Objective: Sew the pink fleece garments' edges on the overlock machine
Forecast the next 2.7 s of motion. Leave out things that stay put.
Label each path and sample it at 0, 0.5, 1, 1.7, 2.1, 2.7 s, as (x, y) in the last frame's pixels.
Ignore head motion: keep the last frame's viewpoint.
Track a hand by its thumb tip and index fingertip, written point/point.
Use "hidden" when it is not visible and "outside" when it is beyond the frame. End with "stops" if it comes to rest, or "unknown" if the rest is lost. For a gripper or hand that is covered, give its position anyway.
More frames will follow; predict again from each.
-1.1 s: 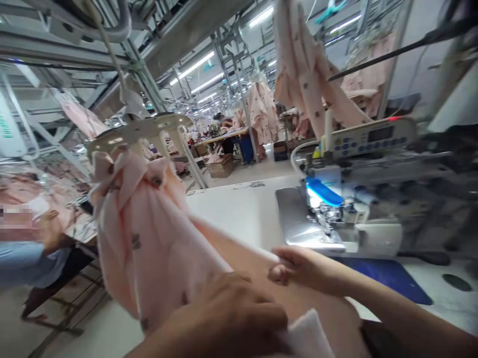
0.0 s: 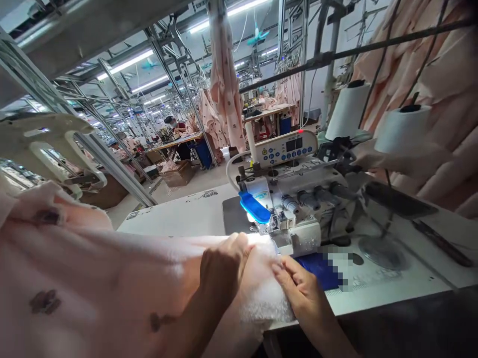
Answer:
pink fleece garment: (127, 286) (153, 275) (153, 268) (163, 279) (163, 281) (156, 278)
left hand: (245, 243)/(241, 254) (255, 246)/(250, 253) (259, 242)/(255, 235) (279, 320)/(286, 307) (282, 324)/(288, 312) (262, 290)/(276, 270)
right hand: (271, 265)/(269, 272) (278, 275)/(272, 267) (280, 262)/(276, 244) (289, 318)/(305, 342) (303, 318)/(294, 317) (301, 293)/(290, 290)

